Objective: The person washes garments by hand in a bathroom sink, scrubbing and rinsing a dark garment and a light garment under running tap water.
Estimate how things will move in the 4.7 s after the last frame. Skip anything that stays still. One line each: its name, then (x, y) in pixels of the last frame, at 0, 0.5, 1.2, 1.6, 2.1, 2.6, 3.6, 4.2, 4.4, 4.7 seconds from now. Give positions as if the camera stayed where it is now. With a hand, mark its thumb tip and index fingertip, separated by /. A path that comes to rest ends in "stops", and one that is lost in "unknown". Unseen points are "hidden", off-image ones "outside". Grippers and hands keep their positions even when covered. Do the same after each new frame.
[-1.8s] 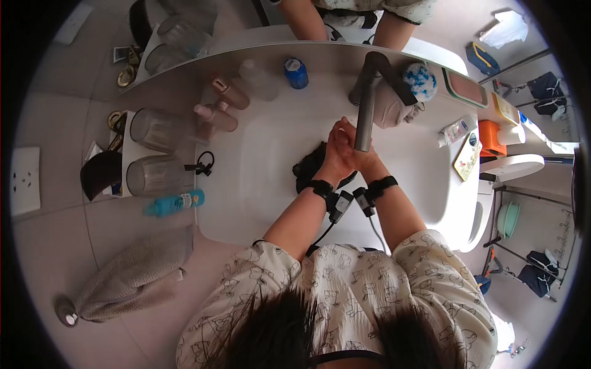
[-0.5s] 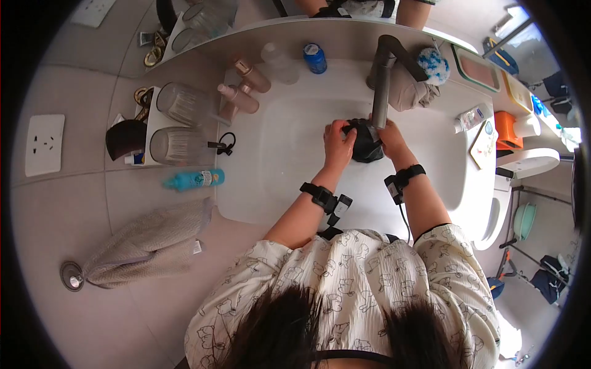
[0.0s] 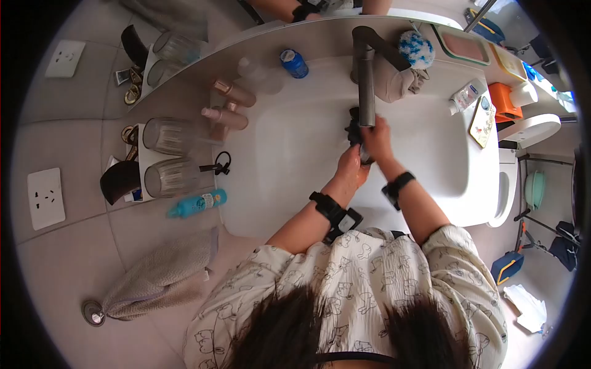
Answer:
black garment: (356, 134) (370, 132) (377, 135) (361, 135) (356, 129) (361, 147) (353, 121) (332, 117) (332, 124) (345, 130)
left hand: (355, 134)/(364, 133) (341, 122)/(359, 119) (354, 122)/(365, 123) (346, 126)/(361, 129) (343, 124)/(358, 129) (354, 126)/(359, 128) (335, 109)/(338, 103) (296, 111)/(301, 103) (296, 111)/(302, 103) (302, 117)/(309, 110)
right hand: (364, 123)/(366, 120) (353, 123)/(355, 120) (379, 104)/(369, 108) (348, 145)/(352, 137) (358, 126)/(358, 113) (367, 123)/(367, 124) (358, 109)/(354, 102) (364, 121)/(364, 114) (358, 159)/(361, 145) (385, 140)/(388, 126)

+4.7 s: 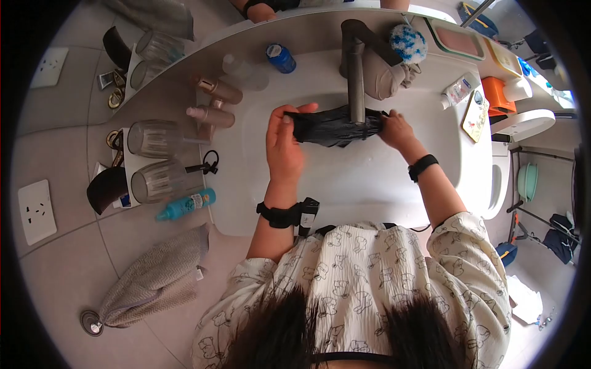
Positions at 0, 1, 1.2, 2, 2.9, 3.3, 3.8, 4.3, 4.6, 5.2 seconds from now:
black garment: (334, 126) (333, 137) (354, 142) (351, 139) (337, 116) (345, 117) (370, 122) (341, 134) (348, 137) (282, 147)
light grey-beige garment: (387, 77) (387, 77) (387, 77) (387, 77) (387, 77) (387, 77) (387, 77) (387, 77) (387, 77) (387, 116)
left hand: (289, 115)/(295, 108) (323, 125)/(343, 124) (336, 122)/(350, 121) (331, 119)/(357, 119) (325, 97)/(333, 100) (339, 95)/(343, 98) (364, 106)/(361, 103) (338, 125)/(355, 125) (331, 114)/(345, 116) (320, 125)/(310, 113)
right hand: (375, 134)/(378, 121) (320, 153)/(323, 142) (347, 116)/(355, 111) (353, 106)/(355, 101) (358, 134)/(357, 124) (353, 135)/(354, 125) (378, 102)/(360, 103) (332, 133)/(341, 126) (366, 104)/(361, 114) (389, 141)/(390, 144)

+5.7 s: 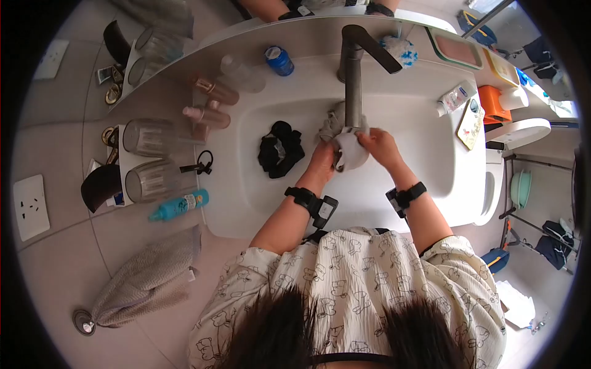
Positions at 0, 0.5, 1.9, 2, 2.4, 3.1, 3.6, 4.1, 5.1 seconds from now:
light grey-beige garment: (344, 141) (326, 131) (333, 144) (327, 138) (340, 150) (335, 156) (330, 137) (312, 135) (309, 147)
left hand: (339, 134)/(345, 128) (310, 120)/(319, 117) (340, 120)/(315, 110) (349, 126)/(324, 103) (340, 116)/(333, 112) (335, 123)/(346, 123) (322, 110)/(323, 114) (320, 119)/(337, 116) (310, 130)/(340, 129)
right hand: (357, 137)/(363, 144) (358, 117)/(351, 120) (364, 136)/(372, 109) (364, 139)/(367, 115) (355, 121)/(351, 113) (335, 128)/(340, 124) (349, 129)/(349, 118) (332, 133)/(338, 120) (330, 136)/(335, 127)

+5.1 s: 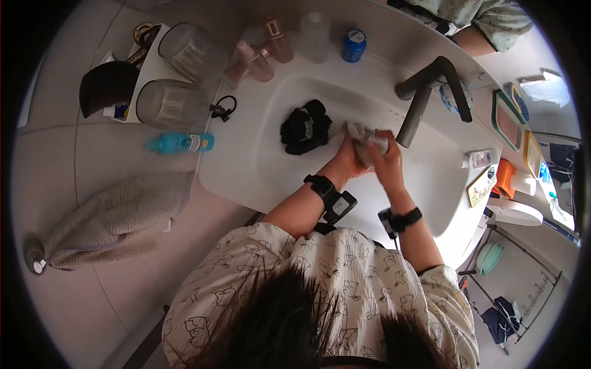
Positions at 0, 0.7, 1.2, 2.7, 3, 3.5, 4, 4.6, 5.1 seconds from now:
light grey-beige garment: (366, 145) (375, 158) (370, 146) (325, 133) (325, 135) stops
left hand: (350, 124)/(376, 136) (382, 140)/(381, 148) (363, 127)/(374, 130) (319, 130)/(317, 104) (322, 135)/(321, 108) stops
right hand: (375, 141)/(381, 135) (393, 139)/(384, 132) (386, 132)/(382, 127) (378, 140)/(381, 138) (385, 132)/(379, 132) (459, 129)/(459, 109) (442, 145)/(459, 129) (458, 120)/(467, 101) (455, 109)/(461, 89)

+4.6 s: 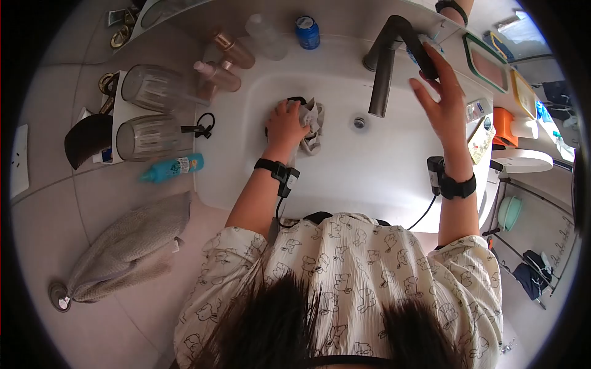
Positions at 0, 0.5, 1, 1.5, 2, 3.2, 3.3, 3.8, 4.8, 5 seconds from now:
black garment: (295, 101) (295, 101) (295, 101) (295, 101) (295, 101) (387, 167) stops
light grey-beige garment: (309, 126) (309, 126) (310, 126) (309, 127) (311, 127) (380, 139) stops
dark faucet lever handle: (420, 54) (419, 49) (423, 49) (423, 49) (423, 49) (423, 49) (423, 49) (420, 47) (402, 30) (402, 30)
left hand: (306, 126)/(297, 102) (305, 127)/(297, 103) (306, 127)/(297, 103) (306, 127)/(297, 103) (309, 121)/(295, 102) (381, 145)/(363, 153) (380, 157)/(361, 156) (376, 141)/(362, 123) (378, 143)/(363, 125) unknown
right hand: (424, 73)/(427, 50) (419, 63)/(418, 40) (401, 92)/(392, 87) (366, 157)/(368, 162) (384, 104)/(377, 104) (406, 100)/(399, 90) (412, 96)/(406, 86) (435, 54)/(435, 41) (396, 31)/(392, 12) (397, 33)/(393, 14)

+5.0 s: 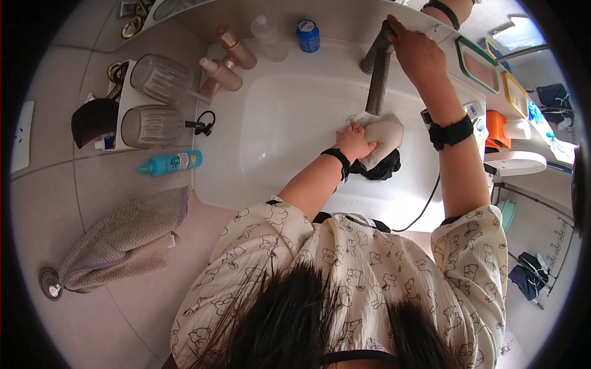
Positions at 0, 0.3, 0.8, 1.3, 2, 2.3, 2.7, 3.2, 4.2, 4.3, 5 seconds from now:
right hand: (393, 37)/(390, 19) (392, 36)/(390, 18) (392, 35)/(391, 17) (392, 35)/(390, 17) (392, 35)/(390, 18) (392, 35)/(389, 18) (392, 35)/(389, 17) (392, 33)/(388, 17) (398, 40)/(398, 40) (398, 39)/(398, 37) (391, 30)/(387, 17)

